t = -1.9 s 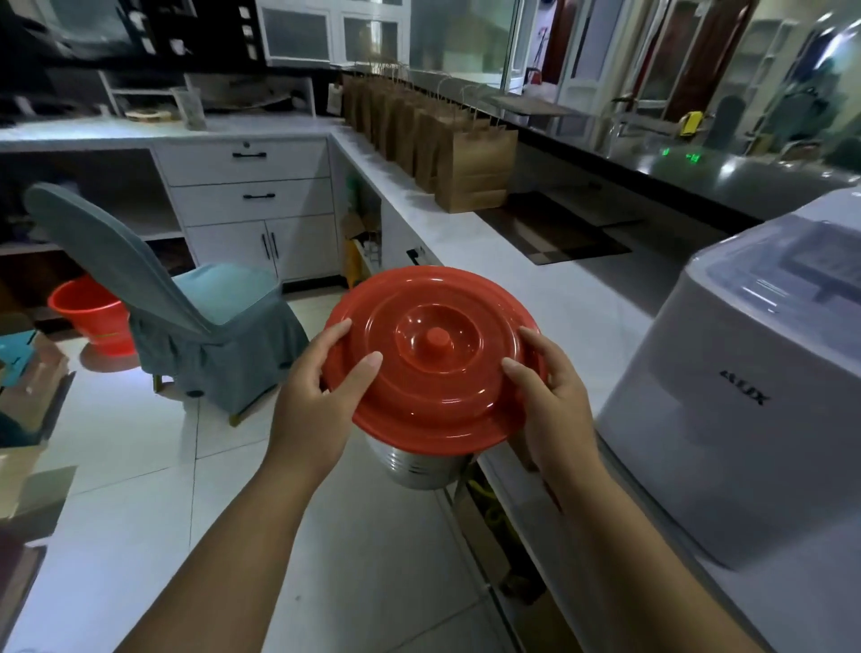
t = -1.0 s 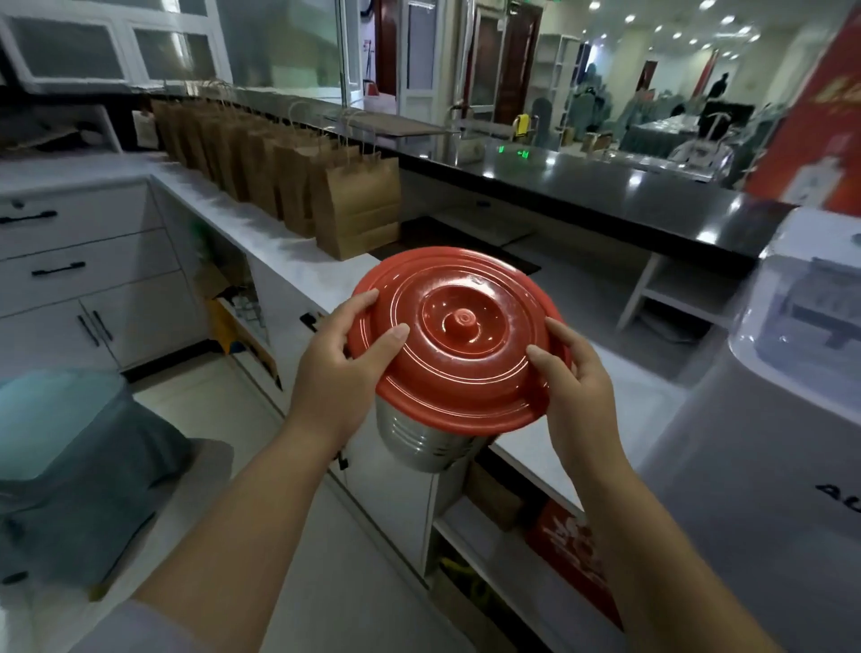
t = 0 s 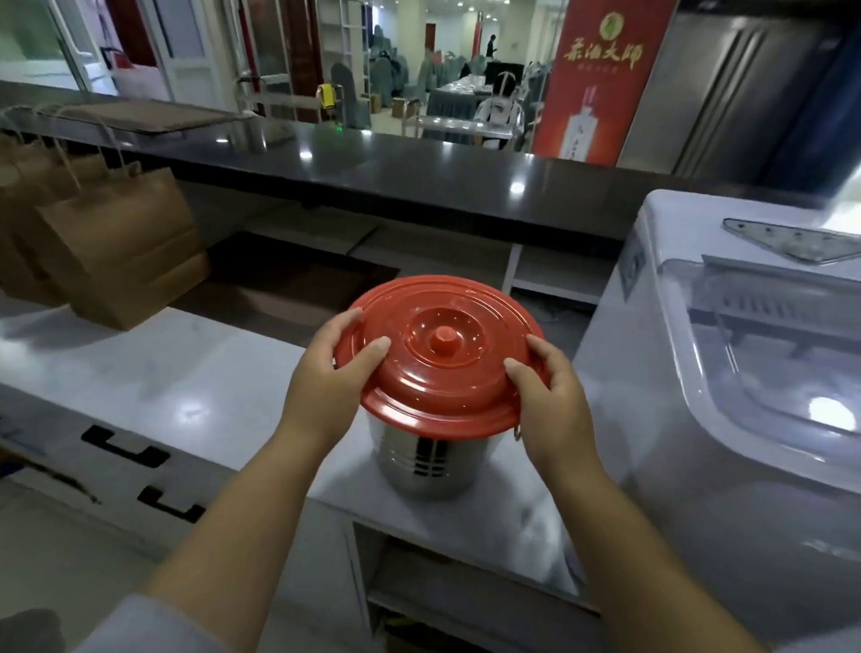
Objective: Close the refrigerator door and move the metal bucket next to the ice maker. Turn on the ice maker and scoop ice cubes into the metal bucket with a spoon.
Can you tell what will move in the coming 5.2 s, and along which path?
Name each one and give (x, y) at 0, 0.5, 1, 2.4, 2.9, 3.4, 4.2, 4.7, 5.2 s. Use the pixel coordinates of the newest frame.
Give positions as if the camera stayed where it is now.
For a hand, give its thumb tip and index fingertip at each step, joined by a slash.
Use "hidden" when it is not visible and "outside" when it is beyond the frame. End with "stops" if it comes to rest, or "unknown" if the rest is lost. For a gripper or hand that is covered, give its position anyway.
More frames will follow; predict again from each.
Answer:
red plastic lid: (441, 353) (434, 349) (434, 350) (202, 326) (250, 374) (263, 382) stops
metal bucket: (430, 451) (419, 449) (414, 446) (426, 389) stops
left hand: (384, 331)/(361, 299) (382, 326)/(357, 292) (385, 330)/(365, 298) (167, 317)/(151, 304) (214, 370)/(193, 361) (224, 377)/(205, 371) (188, 359)/(184, 350) (182, 324)/(184, 315) (290, 322)/(284, 307)
right hand: (511, 354)/(524, 329) (505, 355)/(527, 330) (503, 353)/(520, 334) (250, 332)/(269, 304) (281, 375)/(309, 358) (290, 386)/(327, 364) (246, 364)/(261, 349) (220, 332)/(223, 326) (380, 364)/(376, 360)

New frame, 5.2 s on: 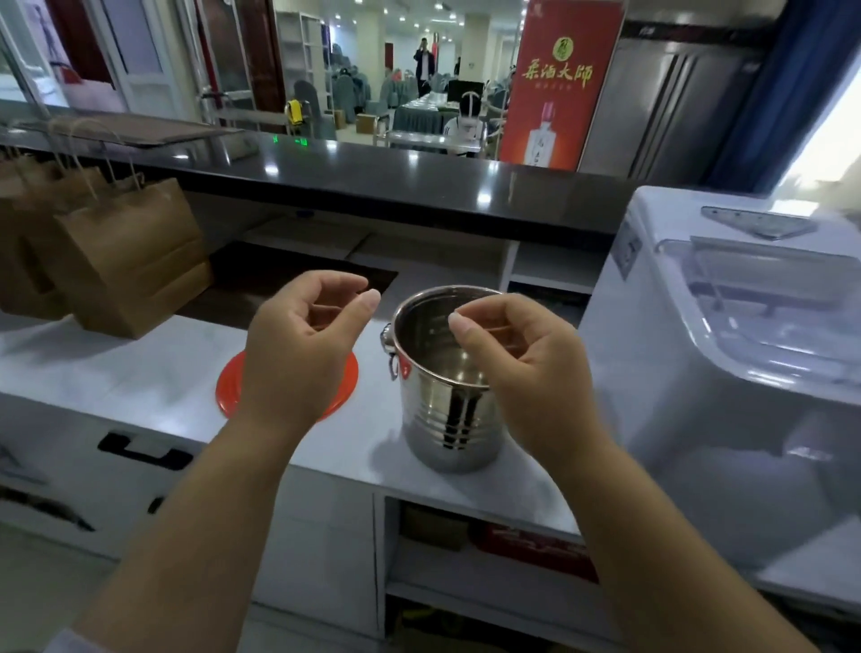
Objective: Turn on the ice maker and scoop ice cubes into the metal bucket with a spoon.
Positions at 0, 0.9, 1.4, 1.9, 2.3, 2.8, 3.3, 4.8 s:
transparent ice maker lid: (770, 310) (770, 310) (770, 310) (785, 317) (838, 243) (830, 156) (787, 153) (810, 146)
white plastic ice scoop: hidden hidden hidden hidden (782, 361) (782, 361) (782, 361) (763, 363)
left hand: (372, 292)/(365, 280) (822, 427)/(798, 389) (816, 390)/(724, 320) (829, 368)/(732, 292) (854, 288)/(764, 198) (817, 188)/(764, 101) (751, 214)/(692, 140) (736, 251)/(674, 181)
right hand: (455, 321)/(451, 318) outside outside outside outside outside outside (791, 376)/(800, 384)

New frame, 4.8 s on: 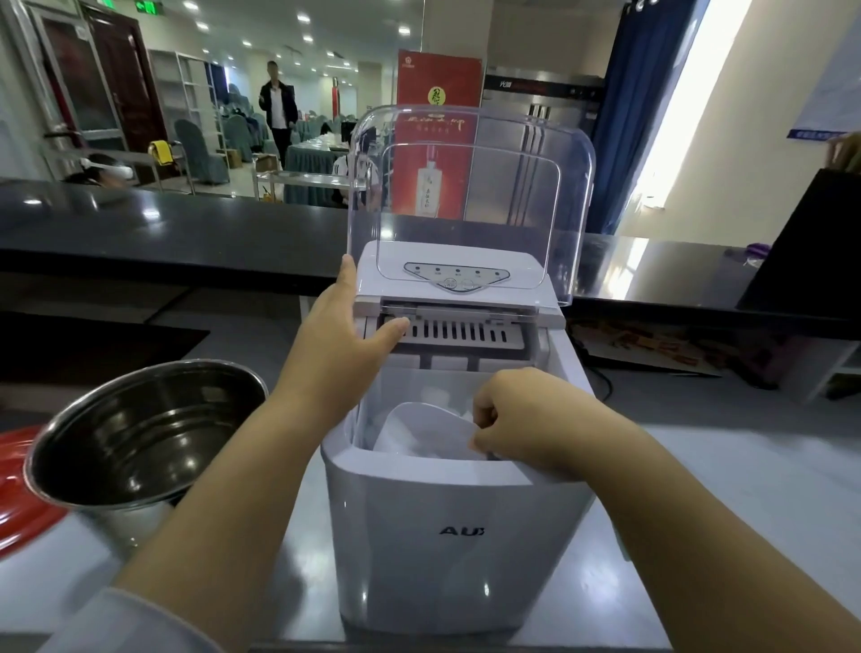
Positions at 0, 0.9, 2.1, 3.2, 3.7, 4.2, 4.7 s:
white plastic ice scoop: (428, 434) (491, 373) (410, 412) (437, 350) (439, 357) (360, 337) (221, 338)
left hand: (406, 314)/(346, 244) (403, 314)/(348, 247) (364, 316)/(350, 259) (348, 309)/(352, 267) (332, 329)/(344, 300) (248, 349)/(255, 333) (136, 360)/(140, 341)
right hand: (477, 436)/(489, 442) (510, 310)/(498, 320) (445, 386)/(450, 402) (488, 341)/(483, 362) (496, 347)/(481, 365) (424, 324)/(405, 338) (295, 310)/(282, 332)

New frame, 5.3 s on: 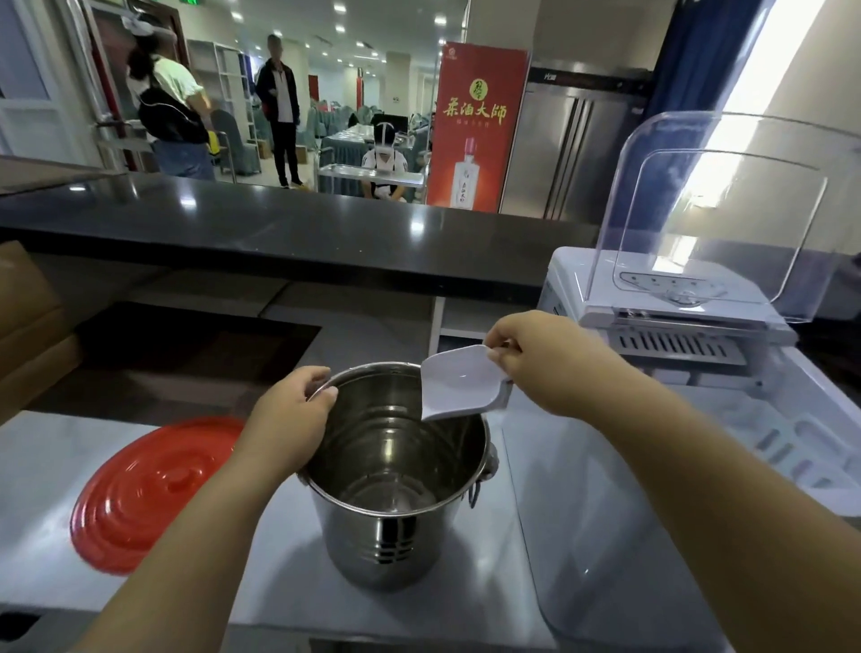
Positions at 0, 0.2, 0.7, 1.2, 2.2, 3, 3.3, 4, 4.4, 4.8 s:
white plastic ice scoop: (463, 381) (460, 384) (476, 371) (505, 363) (692, 332) (782, 403) (742, 431) (690, 441) (661, 439) (668, 418)
left hand: (333, 389)/(333, 368) (329, 400)/(341, 373) (338, 417)/(368, 380) (375, 404)/(378, 377) (616, 345)/(577, 307) (648, 354)/(595, 289) (637, 354)/(590, 297) (621, 354)/(638, 348) (614, 353)/(634, 342) (614, 349)/(657, 357)
right hand: (487, 347)/(480, 348) (484, 349)/(476, 352) (509, 337)/(497, 339) (541, 328)/(528, 326) (761, 339)/(760, 361) (810, 368)/(819, 372) (764, 395)/(784, 404) (723, 412)/(739, 425) (692, 409)/(708, 424) (708, 393)/(753, 419)

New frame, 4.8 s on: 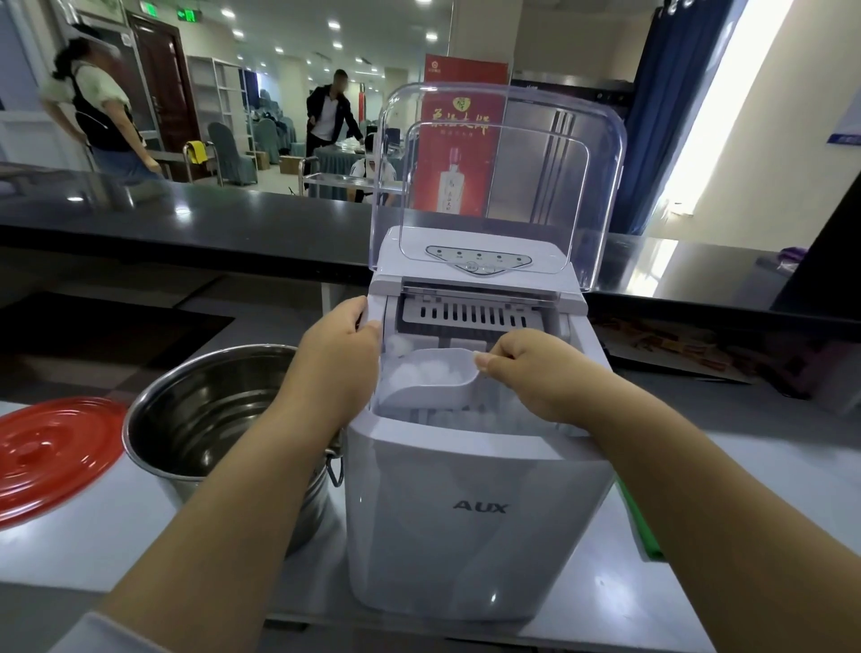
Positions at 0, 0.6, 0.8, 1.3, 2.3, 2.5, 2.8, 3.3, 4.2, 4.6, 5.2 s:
white plastic ice scoop: (429, 378) (431, 379) (432, 369) (440, 341) (308, 306) (299, 319) (294, 333) (284, 305) (488, 327) (492, 359) (436, 407)
left hand: (373, 310)/(396, 314) (364, 310)/(391, 303) (355, 312)/(381, 301) (353, 312)/(374, 298) (206, 333)/(209, 314) (191, 357)/(197, 340) (189, 362)/(204, 351) (206, 334)/(207, 313) (424, 297)/(372, 222) (425, 308)/(372, 219) (414, 304)/(372, 218)
right hand: (471, 354)/(506, 378) (479, 360)/(505, 389) (487, 364)/(501, 383) (494, 345)/(496, 372) (359, 279)/(372, 313) (342, 286)/(358, 313) (318, 299)/(332, 312) (325, 279)/(337, 311) (524, 293)/(547, 315) (499, 331)/(521, 327) (451, 369)/(479, 387)

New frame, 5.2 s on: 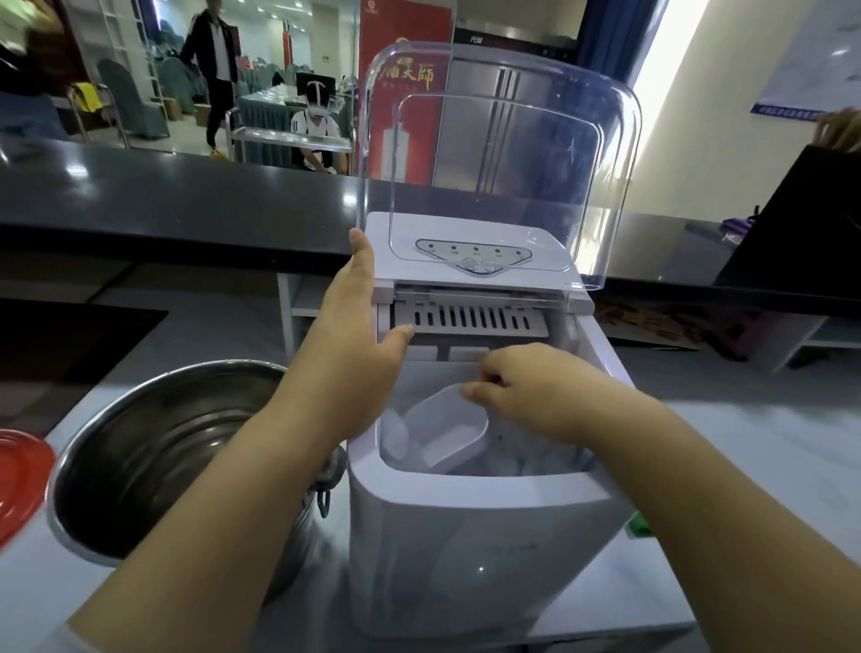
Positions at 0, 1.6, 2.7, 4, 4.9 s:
white plastic ice scoop: (441, 428) (455, 359) (326, 326) (319, 313) (526, 363)
left hand: (413, 316)/(358, 213) (373, 303)/(359, 205) (198, 375)/(204, 353) (167, 351)/(166, 309) (420, 301)/(351, 220)
right hand: (456, 385)/(485, 401) (506, 338)/(524, 379) (391, 281)/(411, 333) (387, 284)/(390, 334) (567, 300)/(593, 348)

